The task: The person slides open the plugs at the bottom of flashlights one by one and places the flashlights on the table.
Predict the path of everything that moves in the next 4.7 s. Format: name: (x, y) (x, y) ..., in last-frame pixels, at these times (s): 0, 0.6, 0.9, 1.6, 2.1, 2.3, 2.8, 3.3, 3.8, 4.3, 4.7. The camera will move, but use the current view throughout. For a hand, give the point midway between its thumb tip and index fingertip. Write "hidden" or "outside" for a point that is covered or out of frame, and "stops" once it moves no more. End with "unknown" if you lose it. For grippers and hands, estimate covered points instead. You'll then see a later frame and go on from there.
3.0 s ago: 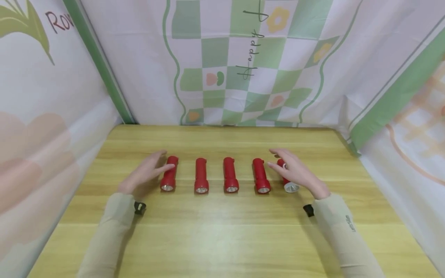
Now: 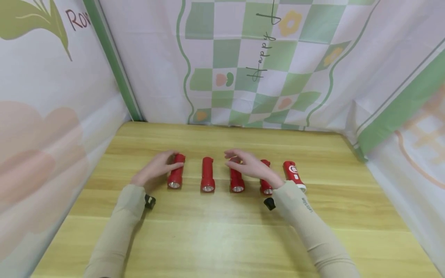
right hand: (235, 159) (227, 159) (224, 159) (211, 161) (201, 162) (198, 164) (191, 168) (186, 171) (185, 177) stops

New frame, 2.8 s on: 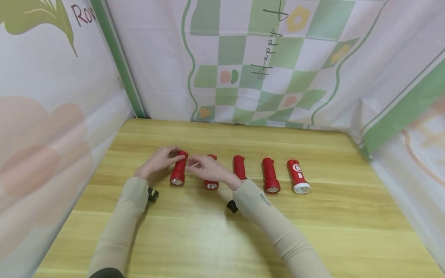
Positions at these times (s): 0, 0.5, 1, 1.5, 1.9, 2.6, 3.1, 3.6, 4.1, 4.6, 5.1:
red flashlight: (179, 168) (179, 168) (179, 168) (178, 168) (179, 167) (178, 168) (178, 166) (181, 162) (184, 158) (186, 158) (187, 156)
left hand: (193, 155) (192, 154) (192, 155) (191, 155) (191, 154) (191, 155) (191, 153) (193, 150) (193, 143) stops
right hand: (195, 165) (190, 169) (189, 175) (185, 177) (186, 176) (186, 176) (186, 175) (189, 172) (193, 166) (197, 166) (201, 162)

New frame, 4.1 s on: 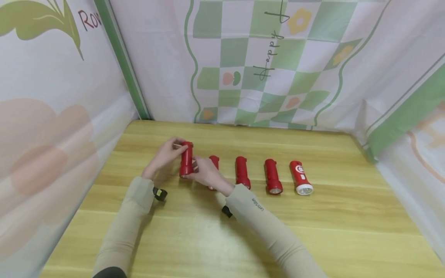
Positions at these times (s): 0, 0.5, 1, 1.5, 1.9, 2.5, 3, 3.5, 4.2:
red flashlight: (186, 159) (189, 159) (190, 157) (192, 153) (196, 153) (201, 154) (204, 155) (207, 156) (208, 155)
left hand: (196, 144) (196, 143) (196, 142) (197, 137) (200, 139) (203, 140) (206, 142) (208, 143) (210, 142)
right hand: (196, 167) (200, 167) (203, 163) (204, 157) (206, 158) (212, 157) (213, 159) (216, 159) (218, 158)

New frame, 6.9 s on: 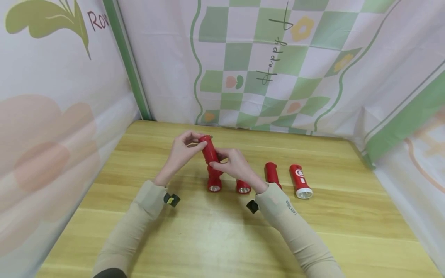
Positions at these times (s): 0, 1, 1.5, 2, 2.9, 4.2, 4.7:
red flashlight: (211, 154) (211, 155) (210, 154) (209, 155) (203, 158) (195, 160) (192, 164)
left hand: (214, 141) (216, 141) (216, 141) (215, 140) (211, 142) (203, 144) (202, 147)
right hand: (219, 158) (219, 160) (219, 160) (217, 160) (213, 162) (203, 166) (200, 168)

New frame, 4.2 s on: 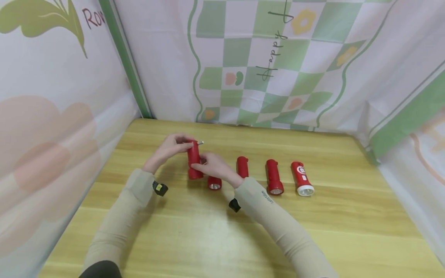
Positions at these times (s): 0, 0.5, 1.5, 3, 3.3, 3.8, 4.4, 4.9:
red flashlight: (194, 159) (192, 162) (187, 166) (185, 167) stops
left hand: (203, 143) (202, 145) (198, 149) (197, 152) (198, 152) (198, 153) (199, 153) (198, 147)
right hand: (202, 165) (200, 166) (194, 171) (194, 172) (194, 172) (194, 172) (198, 168) (205, 161)

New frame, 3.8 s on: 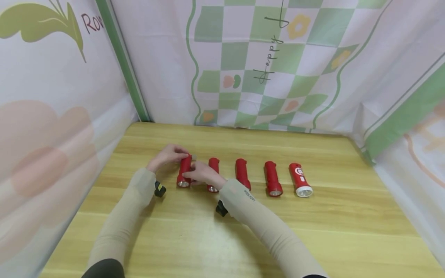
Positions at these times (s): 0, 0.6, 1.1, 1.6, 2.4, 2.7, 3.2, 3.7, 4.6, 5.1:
left hand: (197, 156) (197, 155) (196, 150) (203, 147) (218, 151) (221, 154) (224, 158) (224, 161) stops
right hand: (193, 174) (197, 171) (204, 163) (212, 160) (224, 162) (227, 164) (227, 169) (226, 178) (223, 180) (222, 178)

